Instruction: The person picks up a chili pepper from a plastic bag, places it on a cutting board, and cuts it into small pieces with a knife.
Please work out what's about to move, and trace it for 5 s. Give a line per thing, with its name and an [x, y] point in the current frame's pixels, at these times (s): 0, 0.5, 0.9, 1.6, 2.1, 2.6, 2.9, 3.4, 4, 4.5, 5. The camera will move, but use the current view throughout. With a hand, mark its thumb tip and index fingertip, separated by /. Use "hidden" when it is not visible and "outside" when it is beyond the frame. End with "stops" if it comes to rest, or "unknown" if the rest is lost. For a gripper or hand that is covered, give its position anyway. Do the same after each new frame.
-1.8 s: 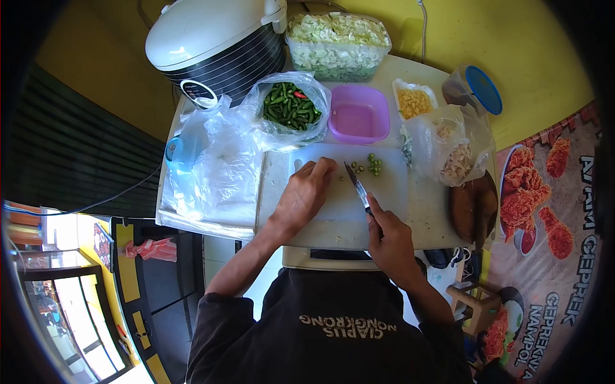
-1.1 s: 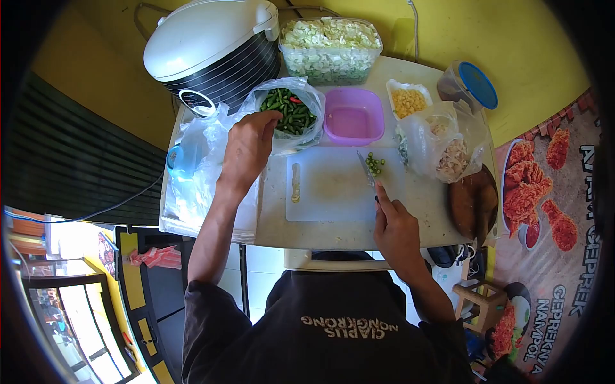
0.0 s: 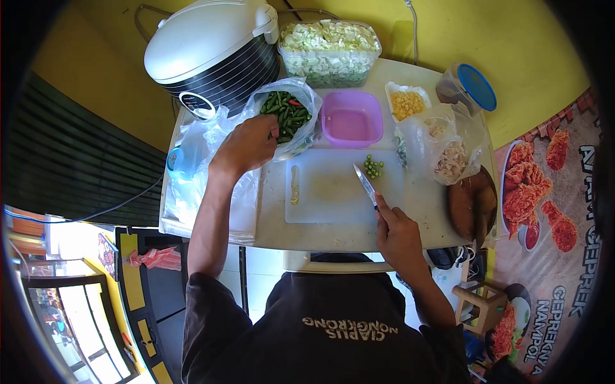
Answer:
small knife with black handle: [370, 191] [369, 190] [361, 198] [362, 201] [361, 198] [363, 202] [357, 193] stops
green chili pepper: [274, 135] [329, 168] [338, 177] stops
left hand: [269, 141]/[271, 134] [326, 173]/[329, 163] [334, 187]/[336, 178] [329, 186]/[336, 178] [329, 187]/[336, 179] [332, 185]/[337, 177] [332, 185]/[337, 178] [334, 185]/[338, 179] [334, 187]/[340, 180] [339, 181]/[335, 165] [339, 180]/[332, 168]
right hand: [377, 218]/[376, 192] [380, 218]/[375, 193] [374, 226]/[367, 201] [377, 233]/[368, 204] [375, 228]/[368, 198] [375, 233]/[368, 203] [368, 224]/[361, 194] [369, 226]/[362, 195] [379, 227]/[371, 197] [375, 230]/[368, 201] [373, 228]/[365, 197]

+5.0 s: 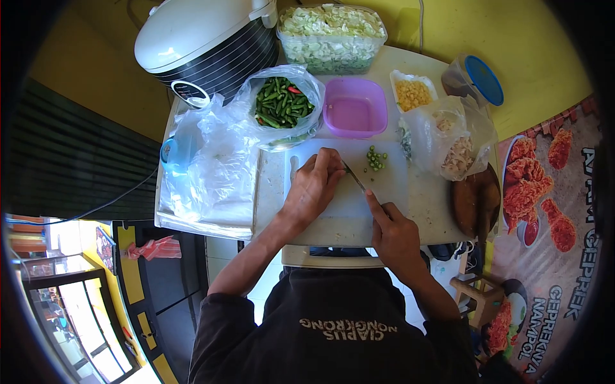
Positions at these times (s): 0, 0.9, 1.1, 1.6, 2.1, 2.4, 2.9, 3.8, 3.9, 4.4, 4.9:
small knife with black handle: [363, 188] [372, 186] [362, 190] [359, 186] [363, 190] [363, 186] [362, 191] [371, 196] [373, 188] [359, 190] [377, 178]
green chili pepper: [343, 170] [345, 170] [343, 169] [343, 169] [344, 170] [345, 170] [343, 170] [345, 170] [346, 171] [337, 171] [291, 140]
left hand: [340, 171]/[333, 159] [338, 172]/[335, 155] [339, 173]/[335, 157] [339, 173]/[334, 159] [340, 172]/[333, 161] [339, 172]/[333, 160] [339, 173]/[333, 161] [341, 173]/[336, 166] [343, 173]/[339, 167] [332, 176]/[331, 169] [286, 148]/[286, 138]
right hand: [375, 222]/[367, 191] [380, 218]/[377, 188] [374, 223]/[369, 192] [370, 219]/[365, 187] [374, 224]/[367, 192] [375, 220]/[370, 189] [372, 224]/[367, 193] [384, 224]/[379, 196] [385, 220]/[380, 192] [370, 221]/[367, 192] [385, 208]/[382, 182]

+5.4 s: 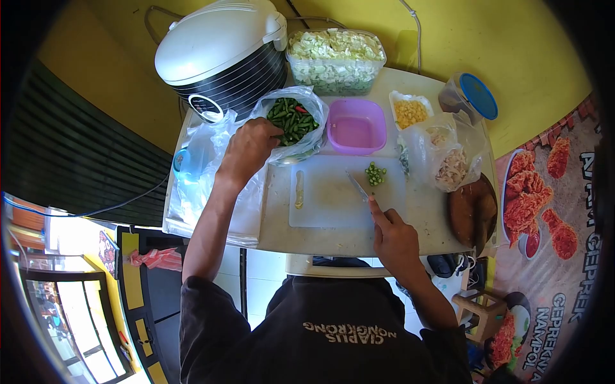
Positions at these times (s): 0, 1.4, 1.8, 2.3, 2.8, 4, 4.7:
green chili pepper: [280, 136] [342, 180] stops
left hand: [273, 141]/[278, 131] [334, 188]/[341, 179] stops

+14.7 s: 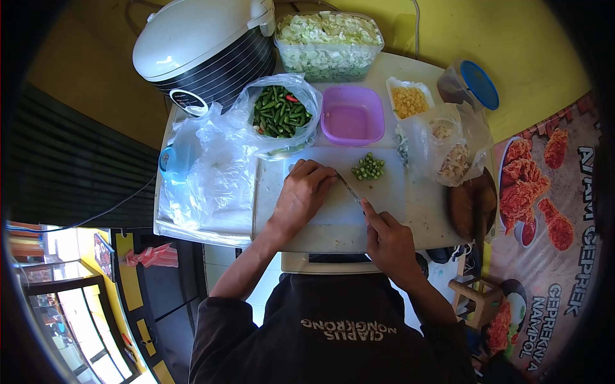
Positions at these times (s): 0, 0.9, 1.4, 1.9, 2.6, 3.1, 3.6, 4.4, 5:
small knife with black handle: [357, 198] [361, 192] [354, 197] [347, 189] [353, 195] [347, 189] [366, 193] [368, 189] [394, 186]
green chili pepper: [335, 177] [335, 179] [336, 178] [335, 176] [335, 178] [335, 176] [336, 176] [262, 130] [259, 129]
left hand: [332, 180]/[332, 172] [331, 180]/[332, 174] [331, 181]/[330, 176] [331, 182]/[330, 176] [331, 182]/[330, 176] [328, 181]/[331, 176] [322, 186]/[332, 171] [256, 142]/[259, 127] [256, 133]/[259, 120]
right hand: [371, 226]/[364, 199] [372, 224]/[367, 194] [366, 225]/[360, 198] [359, 222]/[354, 190] [364, 226]/[361, 196] [359, 221]/[354, 190] [374, 222]/[374, 195] [376, 218]/[374, 193] [402, 200]/[402, 185]

